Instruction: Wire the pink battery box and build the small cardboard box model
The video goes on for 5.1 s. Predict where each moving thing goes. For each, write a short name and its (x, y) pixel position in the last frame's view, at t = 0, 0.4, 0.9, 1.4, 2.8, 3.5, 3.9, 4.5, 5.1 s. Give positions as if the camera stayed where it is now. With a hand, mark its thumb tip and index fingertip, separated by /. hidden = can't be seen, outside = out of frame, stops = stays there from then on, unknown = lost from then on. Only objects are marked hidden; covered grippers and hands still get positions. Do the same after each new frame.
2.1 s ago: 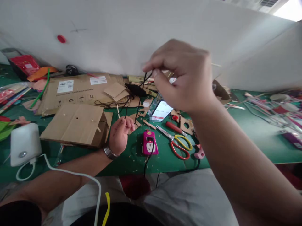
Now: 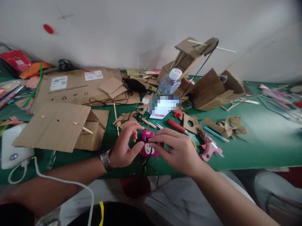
black string: (146, 139) (145, 139) (142, 134) (142, 137) (142, 138) (146, 141) (146, 140) (146, 141) (146, 138)
left hand: (143, 142)/(144, 130) (146, 144)/(142, 153) (143, 133)/(142, 139) (145, 147)/(138, 151) (145, 145)/(141, 149) (143, 141)/(144, 143) (142, 141)/(142, 141) (145, 144)/(145, 143) (143, 139)/(141, 139)
right hand: (152, 143)/(149, 143) (149, 140)/(146, 140) (147, 142)/(143, 141) (146, 147)/(143, 148) (148, 142)/(142, 140) (148, 143)/(150, 148) (146, 140)/(149, 145) (147, 140)/(149, 145) (148, 139)/(145, 137)

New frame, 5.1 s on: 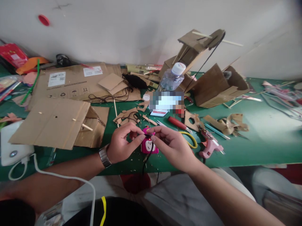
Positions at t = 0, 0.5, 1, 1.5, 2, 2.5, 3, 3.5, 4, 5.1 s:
right hand: (149, 136)/(146, 134) (149, 137)/(146, 134) (148, 139)/(145, 137) (148, 138)/(147, 138) (150, 138)/(150, 141) (150, 140)/(151, 144) (149, 139)/(148, 137) stops

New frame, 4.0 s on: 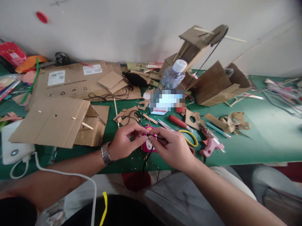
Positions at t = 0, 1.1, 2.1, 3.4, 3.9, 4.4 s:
left hand: (148, 137)/(148, 134) (147, 136)/(145, 138) (144, 137)/(143, 140) (142, 127)/(141, 131) (143, 129)/(142, 132) (143, 130)/(144, 133)

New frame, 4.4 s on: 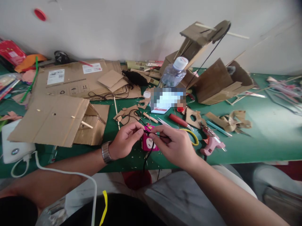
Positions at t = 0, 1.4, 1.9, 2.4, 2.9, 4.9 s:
black string: (147, 131) (123, 150) (98, 146) (81, 132) (62, 150) (101, 68)
left hand: (144, 129)/(144, 132) (96, 157)/(102, 155) (77, 150)/(80, 149) (84, 146)/(90, 138) (75, 163)/(85, 155) (87, 145)/(94, 139)
right hand: (152, 133)/(151, 134) (139, 147)/(140, 146) (105, 159)/(113, 156) unknown

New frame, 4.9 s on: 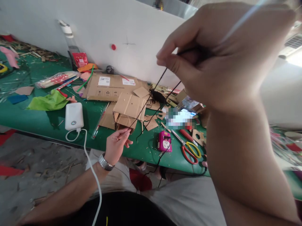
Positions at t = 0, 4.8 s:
black string: (155, 88) (174, 143)
left hand: (130, 131)/(129, 130) (173, 129)/(168, 131)

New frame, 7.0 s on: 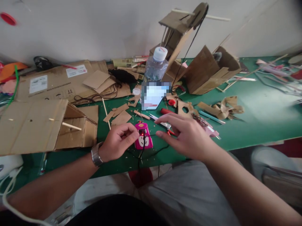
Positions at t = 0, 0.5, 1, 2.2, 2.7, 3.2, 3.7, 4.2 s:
black string: (149, 151) (142, 140) (142, 138) (140, 137) (151, 141) (142, 136) (138, 134) (138, 134)
left hand: (140, 133)/(135, 139) (144, 141)/(141, 138) (140, 135)/(139, 137) (138, 133)/(138, 137) (133, 128)/(134, 134) (134, 132)/(133, 137) stops
right hand: (157, 132)/(155, 126) (145, 137)/(140, 133) (145, 137)/(141, 135) (142, 137)/(140, 133) outside/(85, 209) (149, 152)/(135, 145) (140, 140)/(133, 129) (145, 136)/(140, 135)

